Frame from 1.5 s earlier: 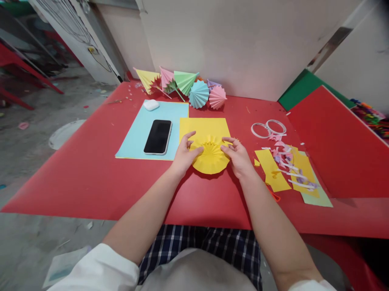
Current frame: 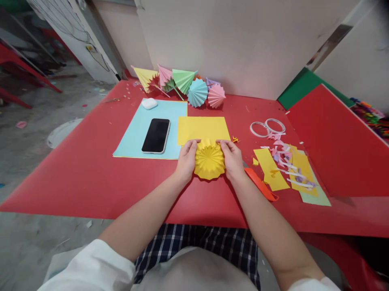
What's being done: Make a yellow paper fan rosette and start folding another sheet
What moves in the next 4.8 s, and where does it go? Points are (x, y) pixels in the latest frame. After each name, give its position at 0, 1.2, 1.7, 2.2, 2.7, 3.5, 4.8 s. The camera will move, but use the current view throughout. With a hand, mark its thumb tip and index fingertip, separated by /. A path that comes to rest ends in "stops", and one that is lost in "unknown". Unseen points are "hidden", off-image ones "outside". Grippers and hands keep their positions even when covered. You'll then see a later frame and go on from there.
yellow pleated paper rosette: (209, 158) (208, 168) (215, 155) (208, 150) (205, 150) stops
left hand: (197, 141)/(201, 141) (205, 146)/(205, 150) (208, 148)/(204, 141) (202, 146)/(197, 134) (201, 147)/(196, 132) (193, 143)/(193, 135) unknown
right hand: (222, 141)/(218, 141) (213, 147)/(211, 153) (229, 139)/(227, 142) (223, 142)/(225, 136) (219, 147)/(220, 145) (218, 146)/(217, 144) (207, 151)/(210, 139)

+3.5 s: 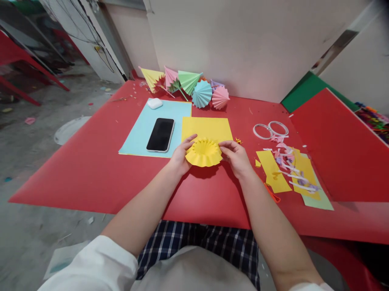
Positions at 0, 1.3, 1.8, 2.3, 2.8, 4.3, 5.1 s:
yellow pleated paper rosette: (204, 151) (207, 152) (211, 149) (210, 146) (212, 153) (215, 148) (212, 140)
right hand: (221, 147)/(220, 145) (210, 151)/(213, 140) (217, 147)/(220, 138) (223, 144)/(228, 131) (216, 150)/(216, 136) (226, 143)/(225, 141) (218, 149)/(218, 146)

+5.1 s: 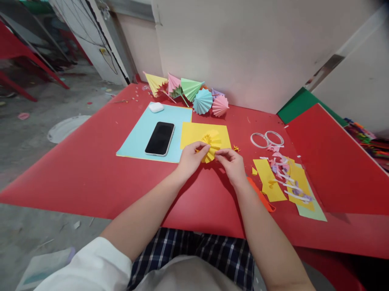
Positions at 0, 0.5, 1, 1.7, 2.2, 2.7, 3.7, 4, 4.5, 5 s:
yellow pleated paper rosette: (211, 146) (211, 152) (210, 152) (211, 153) (210, 158) stops
left hand: (210, 146)/(210, 150) (211, 148)/(211, 153) (208, 148)/(211, 147) (211, 151)/(212, 147) stops

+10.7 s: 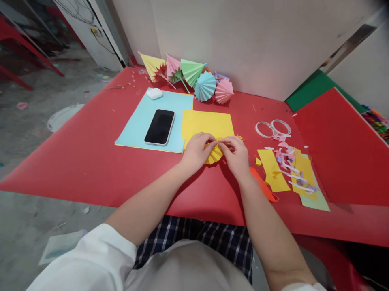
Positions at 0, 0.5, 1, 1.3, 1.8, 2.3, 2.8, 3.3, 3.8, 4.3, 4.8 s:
right hand: (221, 143)/(219, 143) (223, 143)/(221, 142) (222, 143)/(221, 143) (223, 143)/(221, 143) (221, 143)/(220, 143) (220, 143)/(219, 143) (223, 142)/(222, 143) (221, 144)/(220, 144) (223, 143)/(222, 144) (227, 139)/(225, 140) (228, 140)/(228, 139)

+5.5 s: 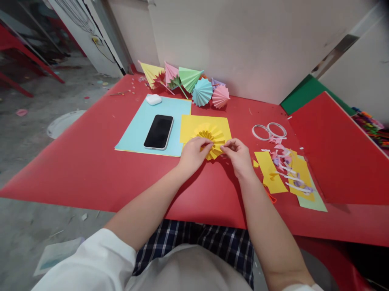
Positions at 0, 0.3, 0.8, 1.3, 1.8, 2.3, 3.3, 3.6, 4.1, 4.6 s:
right hand: (222, 146)/(226, 147) (220, 147)/(226, 147) (221, 147)/(221, 143) stops

